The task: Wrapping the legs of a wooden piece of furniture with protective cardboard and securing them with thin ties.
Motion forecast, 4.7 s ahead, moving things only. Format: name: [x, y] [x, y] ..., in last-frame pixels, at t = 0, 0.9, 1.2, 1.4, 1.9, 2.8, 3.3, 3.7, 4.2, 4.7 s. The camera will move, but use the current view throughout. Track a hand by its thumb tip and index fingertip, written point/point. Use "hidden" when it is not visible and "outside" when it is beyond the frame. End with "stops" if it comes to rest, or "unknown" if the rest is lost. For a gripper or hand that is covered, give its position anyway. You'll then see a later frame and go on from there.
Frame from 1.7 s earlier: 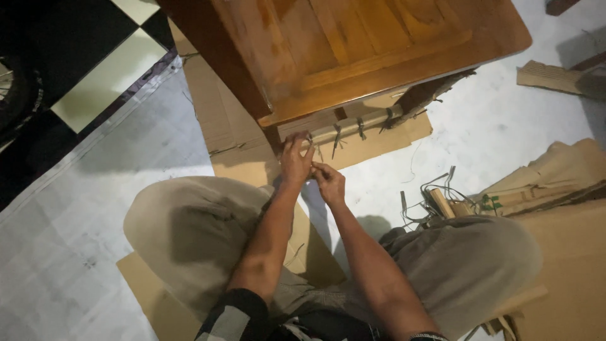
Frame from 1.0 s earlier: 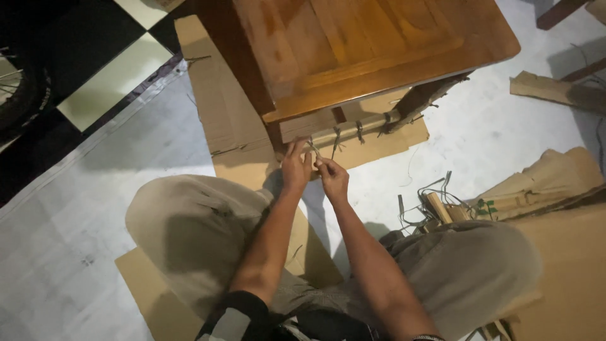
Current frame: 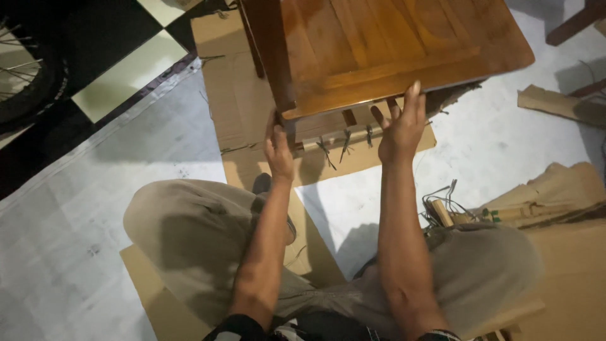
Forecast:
wooden chair: [379, 57] [362, 55] [353, 56] stops
curved cardboard strip: [513, 315] [513, 315] [513, 315] [513, 315] [513, 315] [506, 311] [500, 320] [527, 265] [414, 156] [345, 138]
left hand: [279, 128]/[277, 109] [334, 136]/[337, 124] [331, 147]/[329, 148] [353, 169]/[353, 168] [395, 224]/[395, 222] [395, 233]/[395, 234] [422, 249]/[423, 250] [456, 245]/[458, 241] [402, 166]/[397, 151] [346, 148]/[323, 140]
right hand: [419, 81]/[421, 85] [476, 53]/[446, 50] [424, 109]/[416, 112] [399, 155]/[398, 153] [427, 214]/[424, 213] [506, 286]/[516, 287] [473, 316]/[487, 336] [528, 258]/[532, 270] [403, 173]/[414, 158] [344, 151]/[362, 133]

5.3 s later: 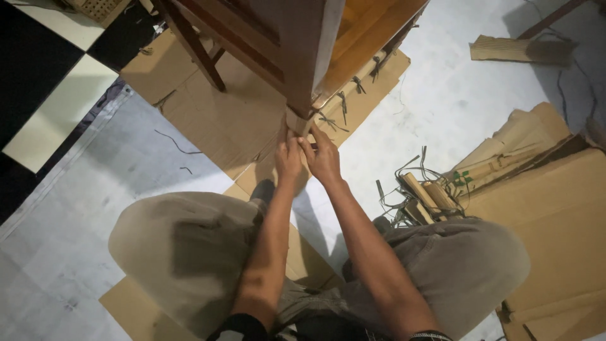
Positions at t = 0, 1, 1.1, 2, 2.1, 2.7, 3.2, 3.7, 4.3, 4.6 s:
thin dark tie: hidden hidden hidden [384, 171] [371, 162] [351, 167] [342, 151] [332, 116] [324, 122] [319, 132]
left hand: [292, 134]/[302, 149] [338, 174]/[337, 171] [348, 179]/[347, 177] [368, 175]/[370, 172] [367, 168]/[371, 168] [345, 155]/[345, 156] [323, 149]/[319, 146] [319, 125]/[292, 112] [296, 110]/[299, 101] [288, 93]/[299, 113]
right hand: [302, 138]/[313, 120] [352, 171]/[355, 169] [368, 181]/[371, 180] [373, 164]/[373, 159] [379, 162]/[378, 157] [356, 175]/[354, 177] [344, 154]/[343, 154] [335, 118]/[333, 113] [302, 130]/[313, 116] [300, 132]/[311, 118]

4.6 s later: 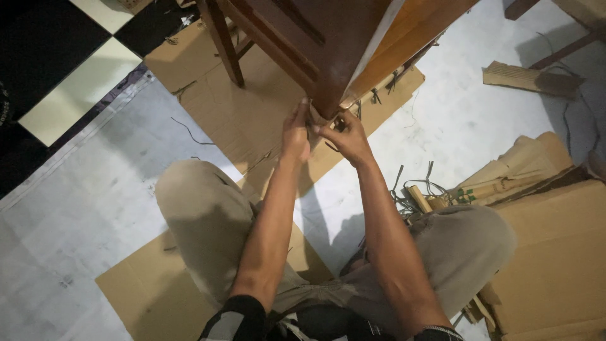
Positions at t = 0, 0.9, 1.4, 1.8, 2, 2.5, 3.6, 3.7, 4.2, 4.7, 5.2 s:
thin dark tie: [329, 133] [305, 122] [320, 131] [322, 138] [324, 139] [326, 139] [326, 136] [326, 136] [322, 133] [326, 131] [327, 130]
left hand: [305, 91]/[314, 110] [302, 126]/[304, 130] [317, 134]/[314, 133] [325, 140]/[322, 140] [326, 143]/[324, 142] [331, 147]/[328, 145] [325, 145]/[327, 143] [324, 142]/[325, 142] [308, 129]/[318, 137] [321, 132]/[322, 134] [327, 142]/[325, 135]
right hand: [312, 130]/[323, 118] [319, 123]/[335, 117] [323, 130]/[333, 127] [328, 136]/[327, 136] [327, 136]/[327, 137] [329, 134]/[334, 134] [332, 141]/[330, 133] [332, 141]/[329, 133] [329, 136]/[329, 135] [332, 135]/[334, 132] [334, 135]/[330, 134]

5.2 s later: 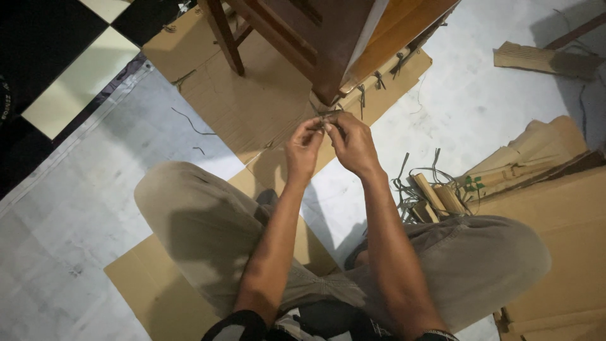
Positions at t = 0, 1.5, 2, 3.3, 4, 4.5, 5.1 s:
left hand: [324, 132]/[322, 124] [310, 125]/[310, 127] [320, 134]/[322, 120] [322, 133]/[321, 115] [320, 121]/[322, 120] [318, 122]/[320, 120] [322, 128]/[323, 124]
right hand: [330, 125]/[326, 123] [340, 121]/[342, 115] [334, 132]/[330, 121] [329, 125]/[326, 127] [329, 119]/[333, 118] [327, 120]/[325, 115] [329, 125]/[324, 120]

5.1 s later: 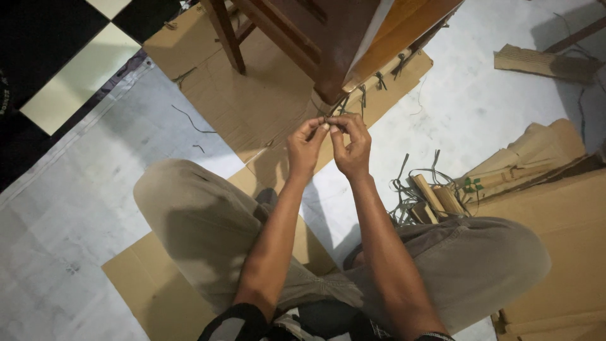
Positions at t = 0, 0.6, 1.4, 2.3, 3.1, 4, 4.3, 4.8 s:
thin dark tie: hidden hidden hidden hidden [394, 182] [335, 179] [317, 180] [319, 168]
left hand: [326, 128]/[327, 124] [323, 125]/[323, 124] [324, 129]/[324, 128] [348, 165]/[346, 166] [355, 191]/[353, 192] [329, 161]/[336, 160] [298, 151]/[310, 150] [300, 148]/[307, 145]
right hand: [333, 125]/[329, 120] [341, 120]/[343, 117] [352, 112]/[355, 104] [372, 142]/[371, 135] [380, 196]/[384, 186] [338, 185]/[338, 185] [325, 185]/[326, 190] [325, 170]/[324, 171]

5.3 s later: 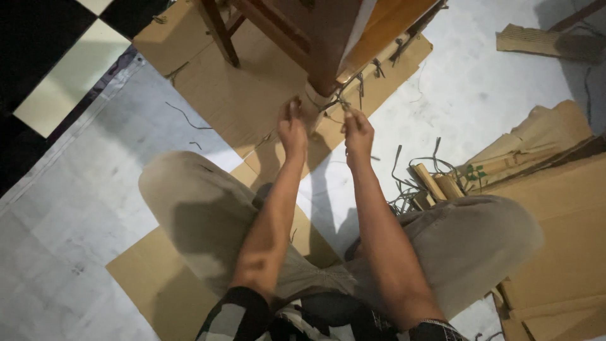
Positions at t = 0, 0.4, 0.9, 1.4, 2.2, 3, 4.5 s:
thin dark tie: [345, 114] [331, 119] [322, 119] [305, 116] [318, 128] [321, 132] [312, 127]
left hand: [292, 95]/[296, 103] [297, 90]/[310, 87] [298, 89]/[306, 88] [297, 109]/[299, 110] [314, 129]/[314, 130] [320, 127]/[319, 128] [303, 120]/[308, 125]
right hand: [349, 114]/[346, 110] [333, 114]/[324, 115] [328, 117]/[321, 112] [331, 116]/[326, 106] [326, 126]/[326, 127] [325, 131]/[323, 131] [318, 128]/[317, 125]

